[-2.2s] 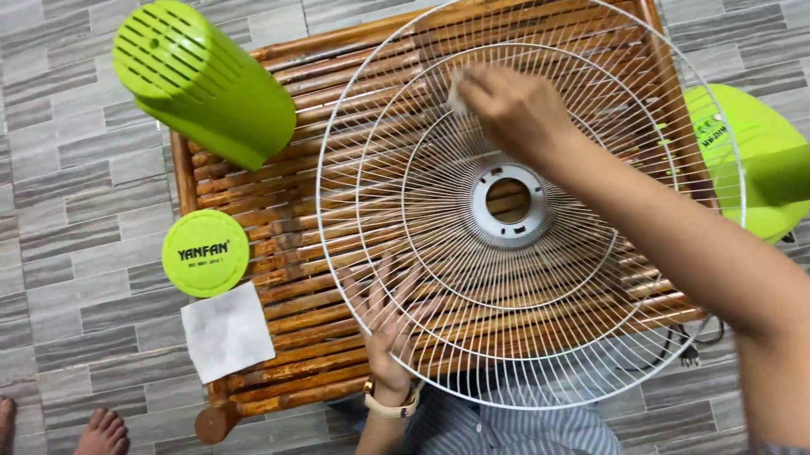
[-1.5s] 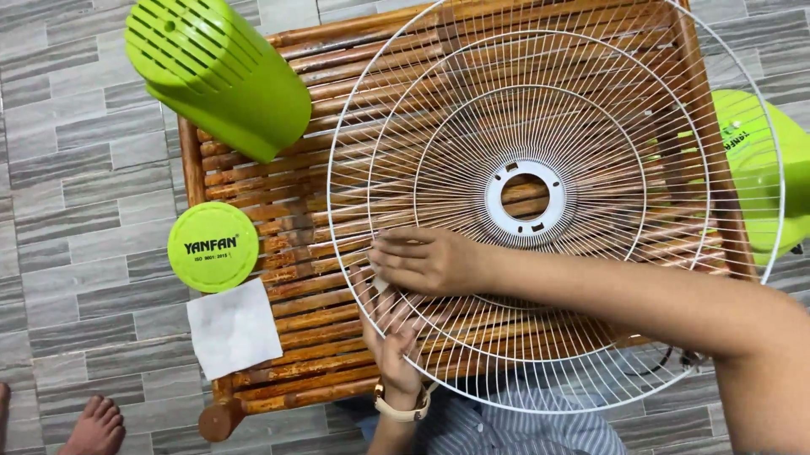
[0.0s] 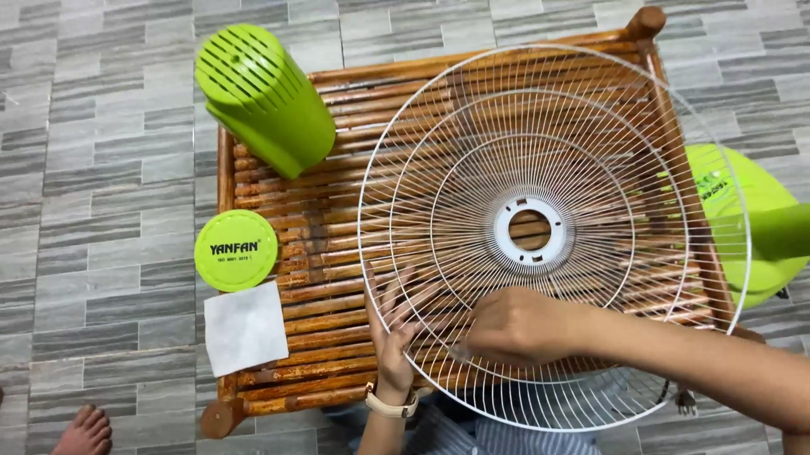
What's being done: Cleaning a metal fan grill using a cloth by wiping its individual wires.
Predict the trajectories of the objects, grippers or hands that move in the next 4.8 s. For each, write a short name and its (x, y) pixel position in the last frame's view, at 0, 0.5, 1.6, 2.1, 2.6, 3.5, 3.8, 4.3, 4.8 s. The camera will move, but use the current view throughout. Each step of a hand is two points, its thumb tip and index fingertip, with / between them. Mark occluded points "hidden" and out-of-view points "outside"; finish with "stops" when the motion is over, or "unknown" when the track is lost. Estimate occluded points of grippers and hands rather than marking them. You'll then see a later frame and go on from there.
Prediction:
white wire fan grill: (534, 231) (533, 232) (526, 233) (523, 236) (522, 233) (517, 227) (520, 231) stops
small crumpled wiping cloth: (461, 350) (442, 275) (416, 317) (417, 334) (435, 348) (500, 359) (549, 316) (549, 115) (463, 142)
left hand: (413, 331)/(370, 274) (447, 363)/(395, 324) (406, 347)/(363, 306) (405, 353)/(360, 307) (404, 354)/(355, 310) (402, 358)/(348, 314) (411, 361)/(356, 310) (413, 353)/(364, 306) (417, 353)/(373, 306)
right hand: (468, 355)/(469, 351) (462, 291)/(453, 276) (420, 324)/(429, 318) (429, 341)/(436, 339) (454, 360)/(460, 359) (520, 377)/(519, 376) (569, 332)/(573, 329) (554, 109)/(562, 111) (470, 143)/(465, 129)

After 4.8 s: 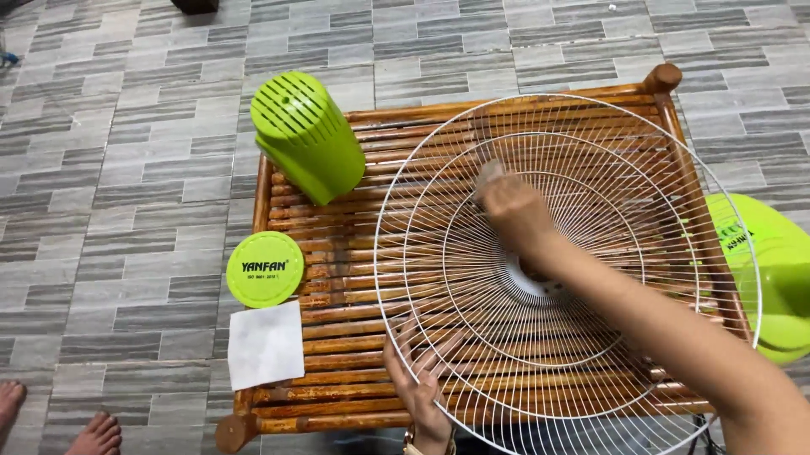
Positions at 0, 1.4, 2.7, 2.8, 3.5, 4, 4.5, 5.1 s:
white wire fan grill: (545, 269) (524, 267) (524, 257) (524, 255) (530, 253) (528, 270) (529, 269) (516, 283)
small crumpled wiping cloth: (489, 177) (557, 434) (554, 180) (528, 187) (420, 318) (432, 387) (438, 348) (562, 126)
left hand: (434, 381)/(392, 330) (407, 375)/(401, 334) (433, 369)/(382, 320) (436, 376)/(383, 321) (437, 377)/(384, 326) (431, 382)/(381, 329) (434, 378)/(387, 326) (441, 370)/(398, 319)
right hand: (495, 179)/(491, 165) outside/(571, 452) (555, 178)/(561, 183) (528, 183)/(534, 185) (428, 323)/(427, 316) (449, 392)/(446, 387) (437, 343)/(439, 333) (573, 118)/(582, 111)

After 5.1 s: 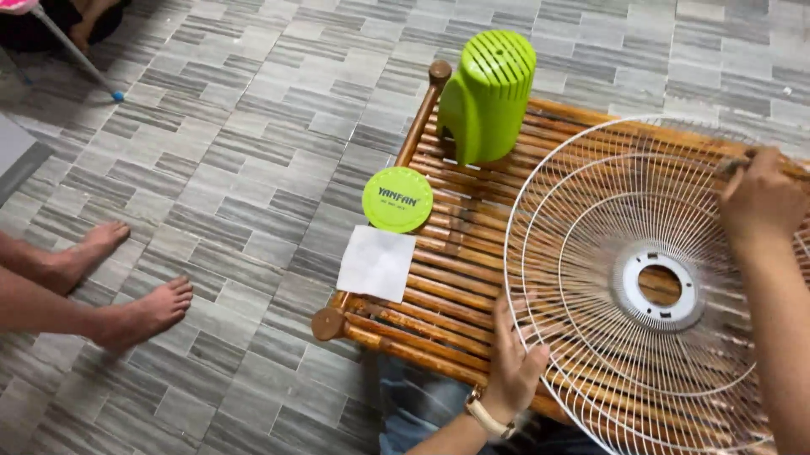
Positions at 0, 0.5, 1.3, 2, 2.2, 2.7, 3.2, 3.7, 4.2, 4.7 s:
white wire fan grill: (664, 287) (670, 296) (637, 290) (645, 285) (643, 283) (643, 284) (646, 284) (637, 276) (644, 279) (643, 293)
small crumpled wiping cloth: (730, 168) (635, 166) (545, 361) (755, 342) (786, 253) (596, 238) (616, 300) (674, 192) (544, 238) (598, 370)
left hand: (543, 344)/(515, 283) (532, 359)/(505, 296) (500, 349)/(458, 293) (497, 347)/(464, 287) (496, 348)/(461, 287) (494, 353)/(460, 289) (497, 352)/(464, 290) (494, 363)/(458, 297) (496, 360)/(467, 291) (488, 341)/(447, 280)
right hand: (747, 164)/(761, 160) (628, 174)/(632, 173) (558, 395)/(547, 371) (766, 363)/(765, 356) (796, 262)/(786, 251) (598, 252)/(598, 241) (628, 308)/(620, 306) (665, 210)/(658, 212) (550, 257)/(547, 249) (619, 398)/(614, 386)

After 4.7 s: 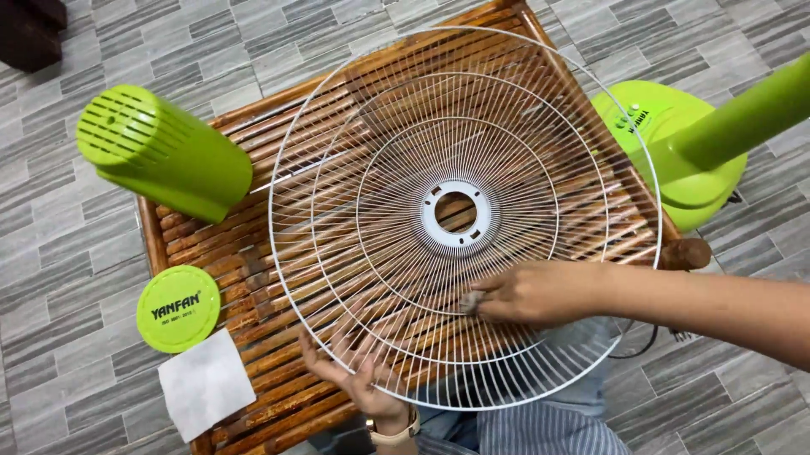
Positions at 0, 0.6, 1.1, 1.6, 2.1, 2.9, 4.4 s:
white wire fan grill: (457, 212) (452, 206) (461, 216) (463, 214) (464, 215) (465, 227) (465, 226)
small crumpled wiping cloth: (471, 302) (540, 137) (404, 112) (360, 254) (462, 315) (411, 169) (374, 151)
left hand: (371, 359)/(297, 340) (368, 359)/(310, 334) (372, 359)/(317, 331) (376, 359)/(327, 330) (372, 360)/(316, 332) (376, 362)/(328, 332) (372, 362)/(324, 335)
right hand: (497, 313)/(490, 305) (576, 155)/(560, 139) (407, 123)/(388, 105) (374, 274)/(373, 269) (489, 334)/(484, 331) (434, 178)/(425, 176) (376, 191)/(364, 177)

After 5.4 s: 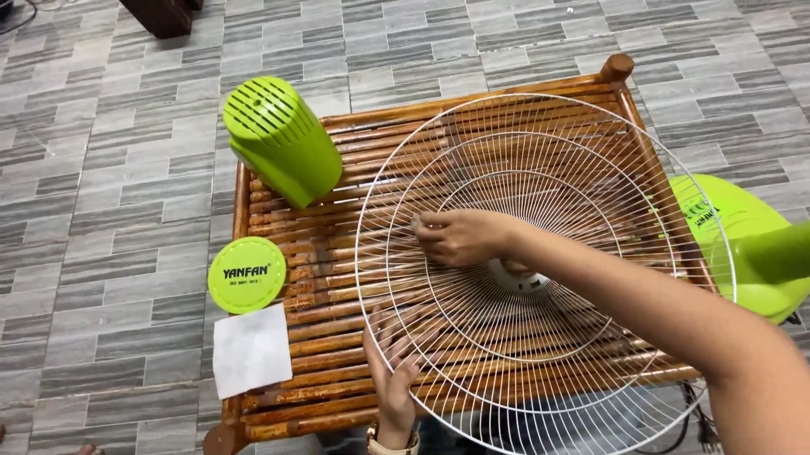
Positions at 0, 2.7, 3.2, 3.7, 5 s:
small crumpled wiping cloth: (418, 226) (605, 283) (562, 369) (469, 368) (504, 158)
right hand: (451, 239)/(432, 242) (621, 275)/(629, 281) (574, 356)/(580, 367) (475, 351)/(477, 349) (503, 154)/(509, 155)

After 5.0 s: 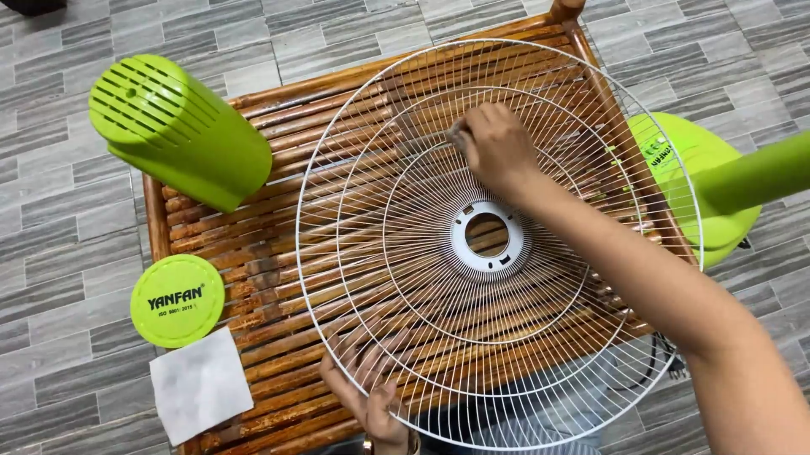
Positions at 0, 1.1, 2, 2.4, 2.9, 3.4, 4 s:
white wire fan grill: (490, 236) (491, 254) (492, 255) (491, 248) (487, 244) (486, 249) (481, 249)
small crumpled wiping cloth: (458, 134) (437, 327) (448, 196) (397, 263) (401, 222) (458, 137) (381, 199)
left hand: (388, 386)/(329, 349) (389, 392)/(332, 351) (392, 396)/(334, 353) (388, 393)/(334, 351) (384, 390)/(333, 352) (382, 382)/(333, 348) (365, 365)/(322, 344)
right hand: (457, 129)/(464, 129) (445, 354)/(453, 349) (466, 223)/(464, 217) (420, 269)/(405, 283) (426, 201)/(405, 207) (475, 124)/(475, 118) (390, 217)/(397, 217)

